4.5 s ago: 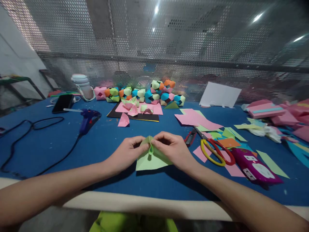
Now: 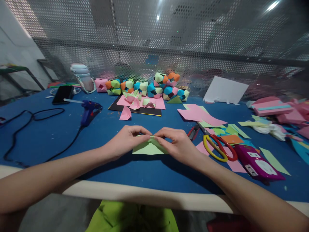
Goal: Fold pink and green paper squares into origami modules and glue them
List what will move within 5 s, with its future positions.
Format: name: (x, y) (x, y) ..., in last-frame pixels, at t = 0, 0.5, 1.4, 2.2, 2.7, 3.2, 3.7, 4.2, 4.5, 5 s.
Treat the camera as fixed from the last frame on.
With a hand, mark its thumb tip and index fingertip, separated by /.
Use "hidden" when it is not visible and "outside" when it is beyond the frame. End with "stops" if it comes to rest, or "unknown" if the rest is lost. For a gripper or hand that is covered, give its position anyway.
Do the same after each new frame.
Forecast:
light green origami paper: (150, 148) (150, 148) (149, 151) (148, 152) (146, 157) (148, 155) (147, 164) (148, 146) (152, 145) (150, 148)
left hand: (152, 137)/(152, 139) (151, 139)/(152, 142) (149, 140)/(151, 143) (145, 143)/(146, 147) (145, 147)/(145, 152) (147, 148)/(153, 152) (148, 150)/(147, 157) (143, 140)/(143, 140) (147, 139)/(141, 138) (148, 139)/(142, 139)
right hand: (155, 138)/(153, 142) (156, 139)/(153, 143) (156, 141)/(152, 145) (153, 143)/(157, 147) (151, 148)/(154, 152) (153, 147)/(157, 151) (152, 151)/(155, 155) (156, 137)/(158, 142) (157, 136)/(163, 143) (159, 140)/(153, 142)

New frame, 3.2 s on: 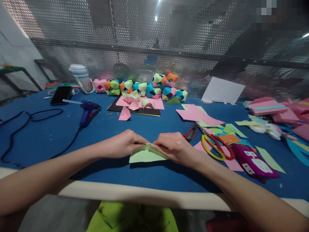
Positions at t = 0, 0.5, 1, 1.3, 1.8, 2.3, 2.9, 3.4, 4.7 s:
light green origami paper: (147, 155) (147, 164) (148, 146) (151, 144) (150, 148) (149, 148) (149, 147) (149, 153) (150, 146)
left hand: (147, 147)/(152, 152) (147, 150)/(147, 157) (143, 140)/(143, 140) (146, 139)/(141, 138) (147, 139)/(141, 139) (145, 140)/(140, 139) (145, 140)/(140, 140) (146, 142)/(143, 143) (146, 141)/(144, 139)
right hand: (152, 147)/(157, 151) (151, 151)/(154, 155) (155, 137)/(157, 142) (156, 136)/(162, 143) (158, 140)/(152, 142) (154, 143)/(149, 141) (161, 121)/(154, 131) (149, 139)/(148, 142) (150, 138)/(150, 142)

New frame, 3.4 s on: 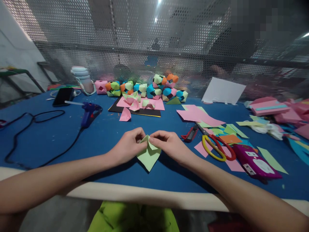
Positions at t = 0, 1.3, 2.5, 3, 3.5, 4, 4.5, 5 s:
light green origami paper: (149, 153) (150, 147) (153, 149) (152, 148) (152, 149) (147, 142) stops
left hand: (146, 142)/(143, 143) (146, 141)/(144, 139) (149, 136)/(155, 139) (146, 132)/(148, 132) (150, 132)/(151, 135) (144, 126)/(145, 131) (146, 128)/(147, 132) (145, 130)/(148, 132)
right hand: (149, 140)/(148, 142) (151, 138)/(150, 142) (155, 136)/(155, 143) (154, 135)/(155, 142) (154, 136)/(154, 143) (152, 140)/(150, 136) (156, 136)/(151, 137) (154, 137)/(152, 134)

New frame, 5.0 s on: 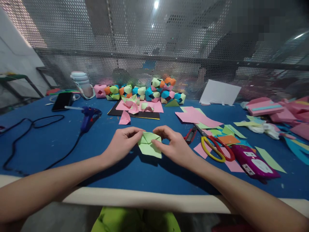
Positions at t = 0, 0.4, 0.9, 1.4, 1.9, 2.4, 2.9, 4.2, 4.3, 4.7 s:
light green origami paper: (150, 144) (153, 146) (155, 149) (154, 153) (153, 146) (149, 141) (149, 141) (147, 143) stops
left hand: (145, 133)/(147, 134) (145, 137)/(146, 142) (146, 141)/(145, 147) (151, 143)/(152, 148) (148, 141)/(146, 144) (151, 140)/(148, 137) (153, 143)/(150, 141) (145, 138)/(144, 144) (145, 136)/(143, 144) (146, 136)/(151, 133)
right hand: (154, 140)/(152, 136) (155, 137)/(158, 145) (152, 140)/(152, 143) (153, 141)/(152, 146) (156, 139)/(152, 142) (155, 142)/(150, 130) (155, 139)/(149, 131) (151, 138)/(147, 138) (151, 138)/(147, 138) (150, 139)/(148, 141)

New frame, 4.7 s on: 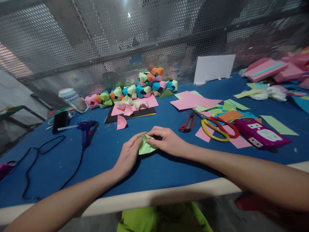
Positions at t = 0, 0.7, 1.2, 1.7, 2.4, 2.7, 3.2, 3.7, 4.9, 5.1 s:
left hand: (143, 137)/(148, 133) (143, 137)/(147, 132) (144, 138)/(149, 134) (144, 137)/(144, 146) (146, 139)/(148, 147) (143, 138)/(143, 147) (146, 139)/(148, 143) (144, 140)/(146, 141) (142, 135)/(146, 135) (143, 136)/(147, 134)
right hand: (147, 140)/(145, 142) (147, 138)/(148, 145) (148, 138)/(151, 145) (148, 137)/(145, 139) (148, 139)/(147, 142) (148, 139)/(148, 142) (149, 140)/(153, 144) (151, 137)/(149, 141) (150, 141)/(152, 137) (151, 139)/(151, 136)

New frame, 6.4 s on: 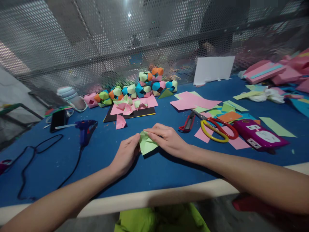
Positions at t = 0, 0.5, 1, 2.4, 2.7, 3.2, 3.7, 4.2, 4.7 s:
light green origami paper: (147, 143) (147, 146) (146, 146) (148, 150) (146, 146) (147, 148) (145, 145) (149, 149) (142, 135)
left hand: (141, 134)/(144, 145) (142, 135)/(149, 142) (142, 136)/(147, 143) (147, 141)/(149, 144) (143, 138)/(146, 142) (146, 141)/(146, 145) (143, 138)/(144, 142) (147, 143)/(149, 142) (138, 134)/(141, 134)
right hand: (149, 134)/(141, 133) (147, 136)/(144, 141) (148, 135)/(143, 140) (148, 138)/(149, 143) (148, 138)/(150, 145) (147, 141)/(153, 148) (147, 141)/(148, 143) (148, 142)/(151, 146) (145, 143)/(148, 135)

